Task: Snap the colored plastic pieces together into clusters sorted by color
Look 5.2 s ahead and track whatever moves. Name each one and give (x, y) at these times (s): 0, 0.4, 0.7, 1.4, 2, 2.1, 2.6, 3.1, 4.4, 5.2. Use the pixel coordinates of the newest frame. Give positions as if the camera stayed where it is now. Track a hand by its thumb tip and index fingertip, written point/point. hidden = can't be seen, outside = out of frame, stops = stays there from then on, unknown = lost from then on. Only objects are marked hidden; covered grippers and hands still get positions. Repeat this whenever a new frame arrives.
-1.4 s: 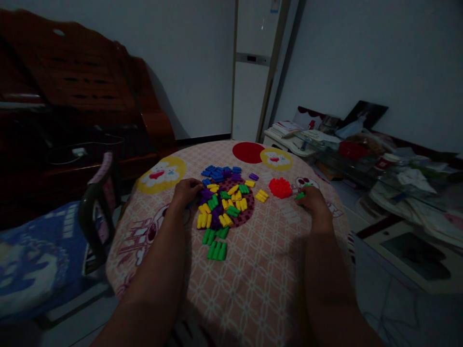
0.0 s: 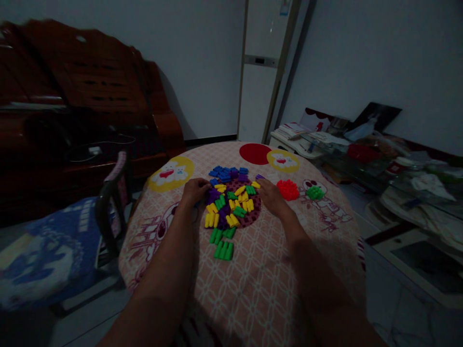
green plastic piece: (251, 190) (251, 190) (256, 197) (331, 191) (320, 192) stops
green plastic piece: (239, 212) (239, 212) (239, 212) (239, 212) (239, 212) (239, 212) (239, 212) (239, 212) (324, 197) hidden
right hand: (262, 190)/(256, 181) (253, 197)/(247, 194) (258, 194)/(254, 193) (334, 193)/(331, 187) (325, 195)/(320, 189) (328, 193)/(324, 186) (244, 211)/(243, 209) (254, 200)/(251, 200) (332, 200)/(328, 198) (308, 179)/(305, 179)

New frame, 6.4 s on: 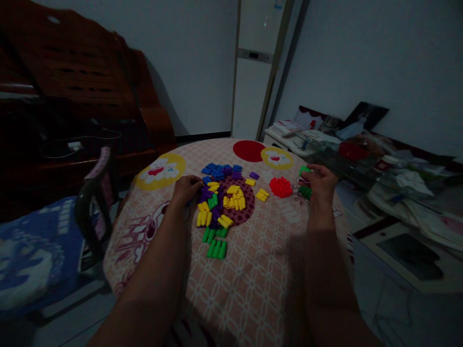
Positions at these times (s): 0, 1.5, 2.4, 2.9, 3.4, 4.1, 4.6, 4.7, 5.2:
green plastic piece: (305, 173) hidden (308, 196) stops
green plastic piece: (213, 201) (213, 201) (213, 201) (213, 201) (212, 208) (305, 185) (308, 190) (305, 190) (313, 187)
right hand: (303, 171)/(307, 167) (293, 172)/(290, 166) (228, 203)/(221, 203) (219, 215)/(210, 212) (214, 213)/(217, 212) (309, 183)/(307, 185) (308, 192)/(308, 193) (307, 187)/(308, 189) (224, 232)/(221, 231)

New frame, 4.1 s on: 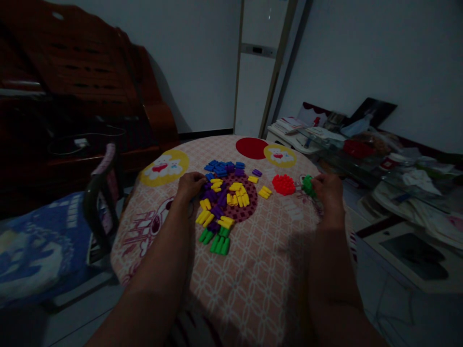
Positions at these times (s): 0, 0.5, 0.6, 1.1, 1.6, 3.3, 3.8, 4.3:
green plastic piece: (224, 231) (224, 231) (224, 231) (224, 231) (229, 229) (316, 198) stops
right hand: (312, 181)/(310, 183) (311, 190)/(311, 190) (310, 185)/(311, 186) (227, 228)/(224, 227) (235, 230)/(230, 225) (322, 197)/(317, 195) unknown

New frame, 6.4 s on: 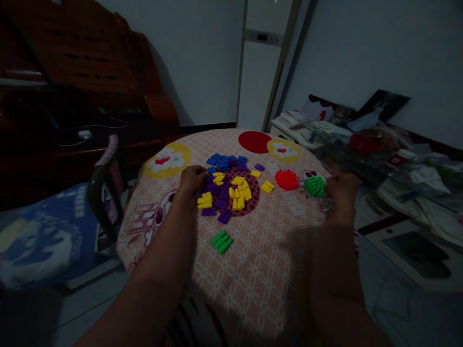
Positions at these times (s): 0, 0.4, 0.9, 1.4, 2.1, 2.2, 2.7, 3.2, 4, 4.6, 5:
green plastic piece: (222, 242) (222, 242) (225, 211) (336, 187) (324, 191) stops
yellow plastic piece: hidden hidden hidden hidden hidden hidden hidden (269, 188) (286, 197) stops
left hand: (207, 174)/(208, 173) (207, 175)/(208, 173) (207, 174)/(208, 173) (207, 174)/(207, 173) (207, 174)/(207, 173) (207, 174)/(207, 173) (207, 174)/(208, 173) (206, 175)/(208, 174) (207, 175)/(208, 174) (267, 192)/(275, 181) (267, 198)/(270, 192)
right hand: (330, 180)/(326, 181) (233, 229)/(224, 226) (228, 214)/(229, 210) (343, 186)/(342, 185) (331, 188)/(330, 190) (331, 189)/(330, 192) (266, 180)/(262, 178) (269, 194)/(266, 184) (286, 205)/(289, 208) (291, 189)/(289, 191) (295, 185)/(292, 188)

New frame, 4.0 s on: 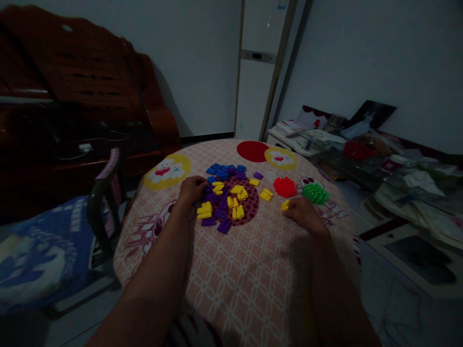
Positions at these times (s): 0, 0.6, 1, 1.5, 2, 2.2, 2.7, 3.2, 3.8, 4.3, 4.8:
yellow plastic piece: (266, 195) (269, 195) (267, 201) (271, 197) (301, 198) (293, 204) stops
yellow plastic piece: hidden hidden hidden hidden hidden hidden (243, 193) (255, 192) (268, 208) (302, 203) (296, 207)
left hand: (207, 185)/(208, 184) (266, 200)/(274, 189) (267, 206)/(269, 200) (276, 202)/(270, 197) (261, 192)/(265, 185) (243, 183)/(247, 178) (236, 194)/(243, 184) (255, 186)/(259, 181) (274, 200)/(275, 189) (247, 191)/(250, 183) (245, 194)/(249, 191)
right hand: (286, 213)/(289, 216) (290, 196)/(288, 199) (294, 192)/(291, 196) (276, 200)/(274, 200) (306, 197)/(304, 193) (300, 202)/(295, 201) (298, 202)/(291, 198) (289, 195)/(286, 195) (272, 204)/(275, 203) (305, 199)/(306, 201) (303, 201)/(298, 198)

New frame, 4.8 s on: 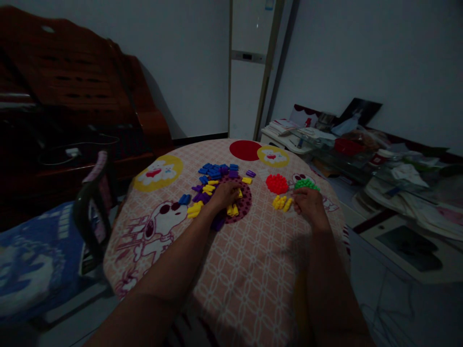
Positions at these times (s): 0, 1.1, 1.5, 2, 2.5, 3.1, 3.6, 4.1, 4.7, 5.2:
yellow plastic piece: (239, 194) (252, 192) (262, 205) (298, 200) (293, 205) (294, 202) (293, 203) (292, 203) hidden hidden
yellow plastic piece: (232, 209) (232, 209) (232, 209) (232, 209) (232, 209) (232, 209) (232, 211) (266, 210) (273, 207) (279, 207)
left hand: (237, 192)/(242, 189) (253, 189)/(250, 186) (264, 198)/(260, 193) (248, 188)/(248, 186) (247, 188)/(248, 187) (240, 188)/(241, 186) (234, 213)/(234, 208) (264, 205)/(265, 205) (268, 213)/(271, 208) (267, 212)/(268, 208)
right hand: (294, 197)/(290, 194) (283, 189)/(281, 187) (264, 202)/(260, 195) (303, 200)/(300, 195) (293, 206)/(296, 202) (291, 208)/(293, 200) (296, 209)/(290, 201) (295, 208)/(292, 200) (277, 211)/(281, 217) (287, 210)/(285, 208)

